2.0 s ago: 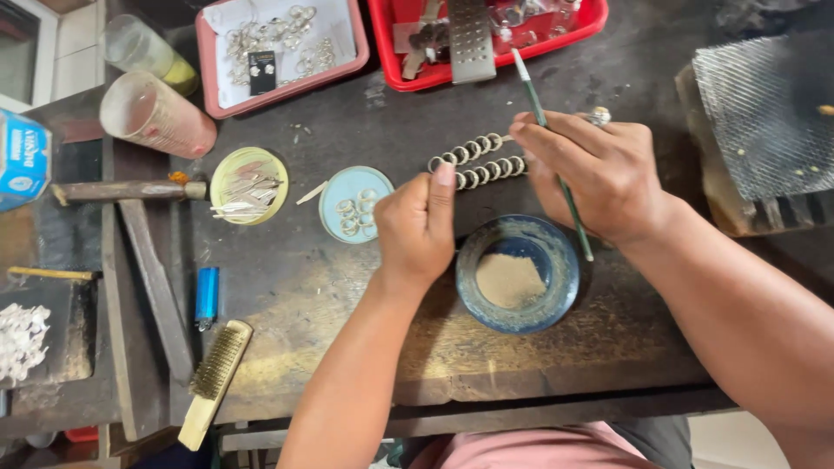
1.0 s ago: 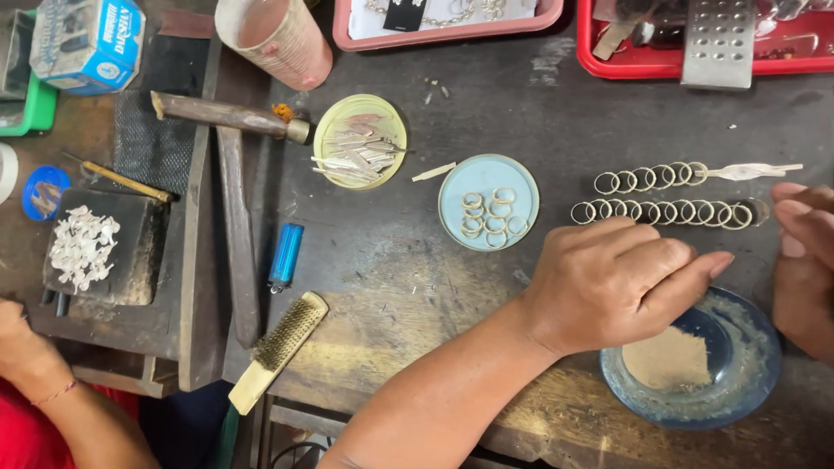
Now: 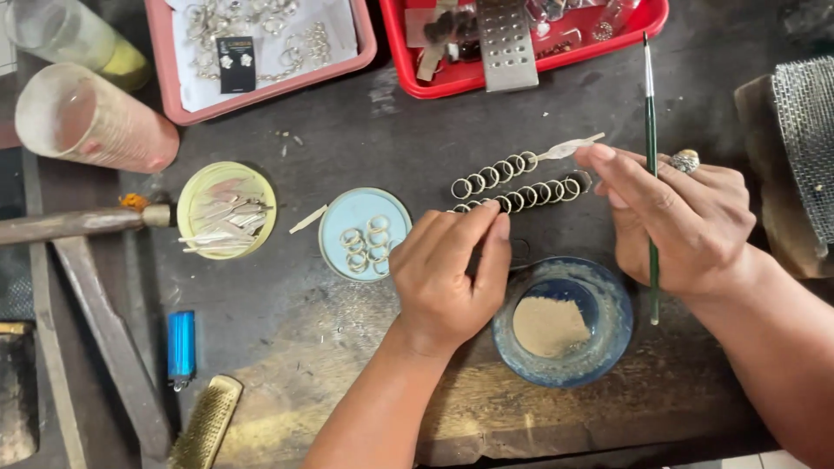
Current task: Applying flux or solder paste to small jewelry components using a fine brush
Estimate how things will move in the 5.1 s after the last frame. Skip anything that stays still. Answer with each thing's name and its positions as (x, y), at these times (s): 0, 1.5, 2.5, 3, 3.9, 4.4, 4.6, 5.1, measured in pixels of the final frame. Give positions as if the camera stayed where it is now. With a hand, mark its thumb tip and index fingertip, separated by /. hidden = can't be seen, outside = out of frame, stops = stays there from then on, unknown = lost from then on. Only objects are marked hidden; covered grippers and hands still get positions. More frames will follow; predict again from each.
green fine paintbrush: (652, 180) (638, 216) (605, 228) (624, 184) (632, 244) (624, 243) (623, 244) (638, 227)
left hand: (500, 219)/(498, 207) (515, 239)/(489, 180) (537, 246)/(523, 191) (508, 237)/(484, 265) (558, 254)/(490, 293) (550, 245)/(487, 293) (552, 248)/(488, 294) (477, 242)/(468, 231)
right hand: (624, 172)/(603, 149) (609, 244)/(568, 202) (563, 241)/(549, 220) (577, 194)/(564, 179) (574, 258)/(567, 245) (560, 248)/(552, 238) (562, 253)/(554, 237) (580, 221)/(565, 220)

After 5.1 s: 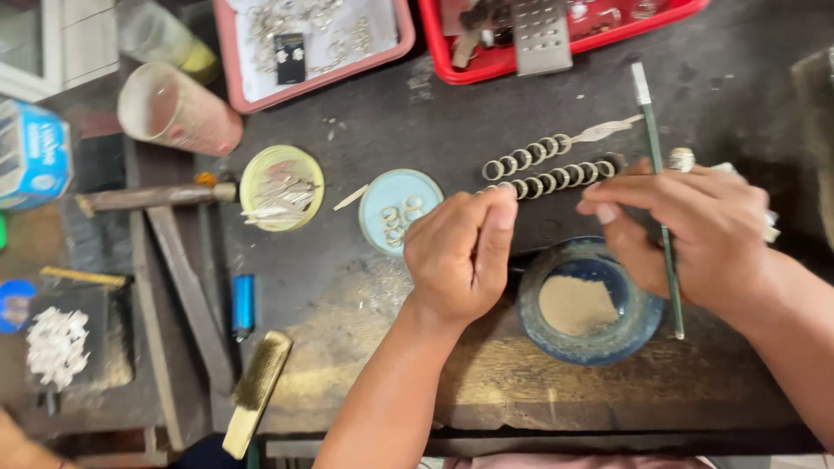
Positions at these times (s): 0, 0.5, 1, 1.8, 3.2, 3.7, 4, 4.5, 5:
green fine paintbrush: (659, 198) (652, 190) (654, 197) (657, 186) (725, 128) (721, 131) (718, 131) (708, 138) (692, 150)
small silver ring: (413, 203) (413, 203) (408, 208) hidden (530, 250) (530, 250) (532, 250) stops
left hand: (496, 207)/(489, 198) (383, 195)/(388, 184) (398, 203)/(414, 194) (416, 192)/(436, 188) (530, 244)/(536, 234) stops
right hand: (602, 193)/(587, 192) (600, 216)/(580, 195) (603, 225)/(581, 200) (606, 205)/(592, 192) (662, 113)/(652, 112) (662, 117)/(651, 116) (658, 121)/(647, 117) (649, 129)/(640, 124) (631, 144)/(624, 139)

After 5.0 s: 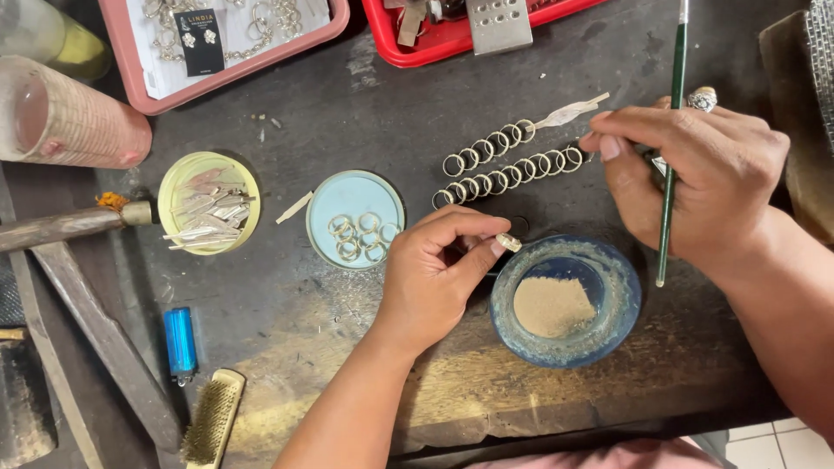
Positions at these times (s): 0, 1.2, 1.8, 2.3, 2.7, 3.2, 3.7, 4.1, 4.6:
green fine paintbrush: (674, 130) (772, 432) (763, 363) (757, 388) (777, 298) (785, 301) (756, 303) (734, 287) (745, 270)
small silver ring: (508, 242) (528, 243) (534, 250) (522, 264) stops
left hand: (503, 241)/(507, 229) (520, 248)/(521, 234) (527, 256)/(528, 243) stops
right hand: (606, 127)/(598, 121) (686, 393)/(670, 342) (666, 339)/(669, 346) (654, 351)/(656, 350) (659, 257)/(661, 260) (652, 271)/(664, 264) (660, 272)/(672, 266) (672, 262)/(679, 258) (684, 250)/(686, 244)

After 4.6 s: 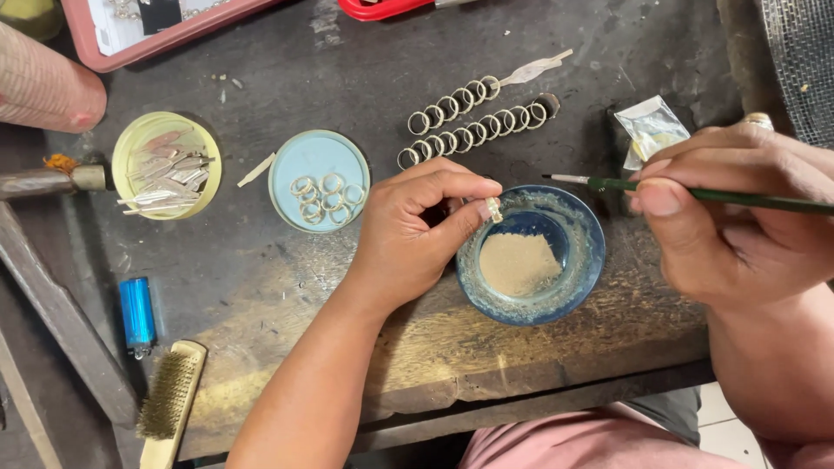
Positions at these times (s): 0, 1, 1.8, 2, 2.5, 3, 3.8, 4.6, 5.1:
green fine paintbrush: (710, 195) (725, 160) (741, 166) (756, 171) (793, 202) (767, 186) (744, 190) (745, 248) (707, 257)
small silver ring: (494, 210) (476, 213) (496, 224) (506, 229) (494, 226) (497, 227) (491, 242) (484, 281) (484, 285)
left hand: (492, 207)/(497, 195) (476, 202)/(481, 187) (495, 216)/(501, 201) (502, 217)/(512, 205) (495, 219)/(499, 210) (494, 220)/(502, 209) (489, 230)/(494, 219) (480, 279)/(485, 270) (478, 281)/(484, 273)
right hand: (650, 179)/(653, 178) (704, 147)/(697, 141) (706, 152)/(704, 149) (712, 136)/(703, 150) (714, 161)/(719, 149) (719, 163)/(724, 147) (705, 165)/(702, 163) (656, 264)/(651, 255) (619, 288)/(616, 279)

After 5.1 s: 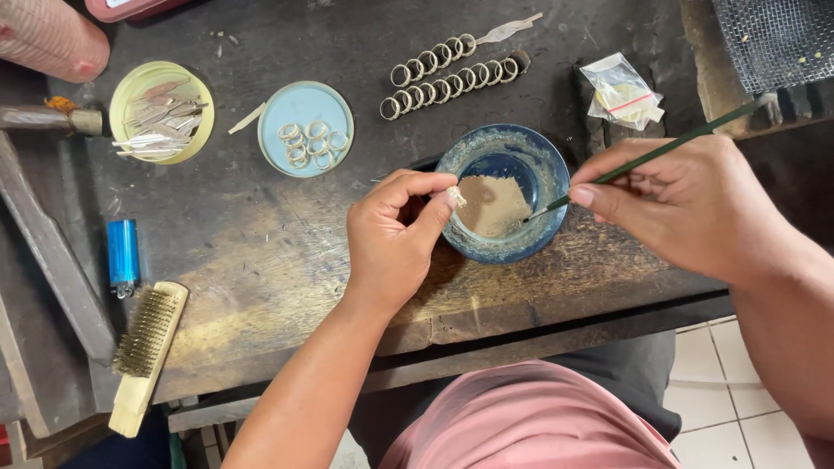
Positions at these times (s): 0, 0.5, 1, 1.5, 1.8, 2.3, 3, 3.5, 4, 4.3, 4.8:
green fine paintbrush: (658, 152) (658, 180) (585, 76) (606, 54) (600, 59) (590, 70) (585, 77) (586, 73) (606, 124) (604, 144) (599, 147)
right hand: (581, 193)/(578, 186) (567, 203)/(568, 203) (535, 103)/(543, 109) (533, 102)/(538, 107) (527, 111)/(528, 114) (519, 118)/(520, 120) (511, 122)/(513, 129) (513, 119)/(515, 126) (555, 137)/(558, 134) (548, 157)/(554, 146) (536, 160)/(539, 149)

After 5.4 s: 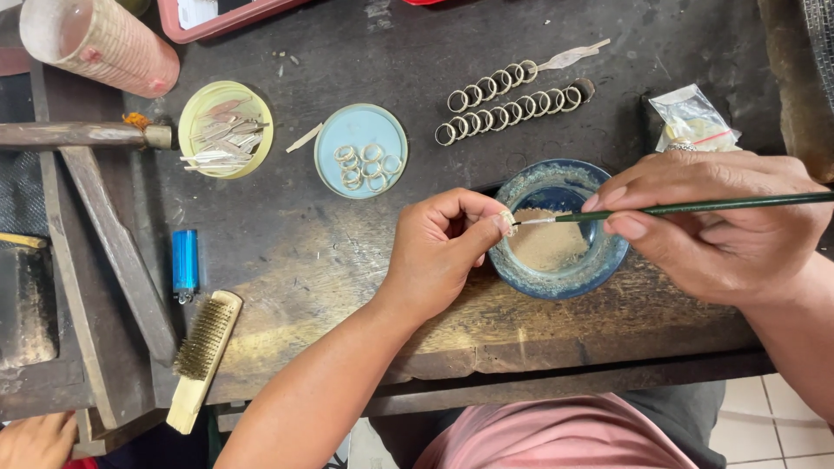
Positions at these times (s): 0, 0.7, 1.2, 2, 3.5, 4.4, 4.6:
green fine paintbrush: (684, 207) (683, 211) (685, 208) (683, 183) (649, 132) (657, 223) (654, 224)
left hand: (505, 219)/(507, 225) (506, 220)/(506, 223) (505, 220)/(508, 222) (503, 222)/(508, 220) (493, 230)/(472, 248) (499, 228)/(483, 246) (499, 227)/(484, 246)
right hand: (611, 210)/(616, 199) (609, 210)/(614, 199) (614, 208)/(619, 197) (622, 182)/(622, 181) (576, 158)/(577, 168) (590, 218)/(591, 211) (584, 218)/(585, 209)

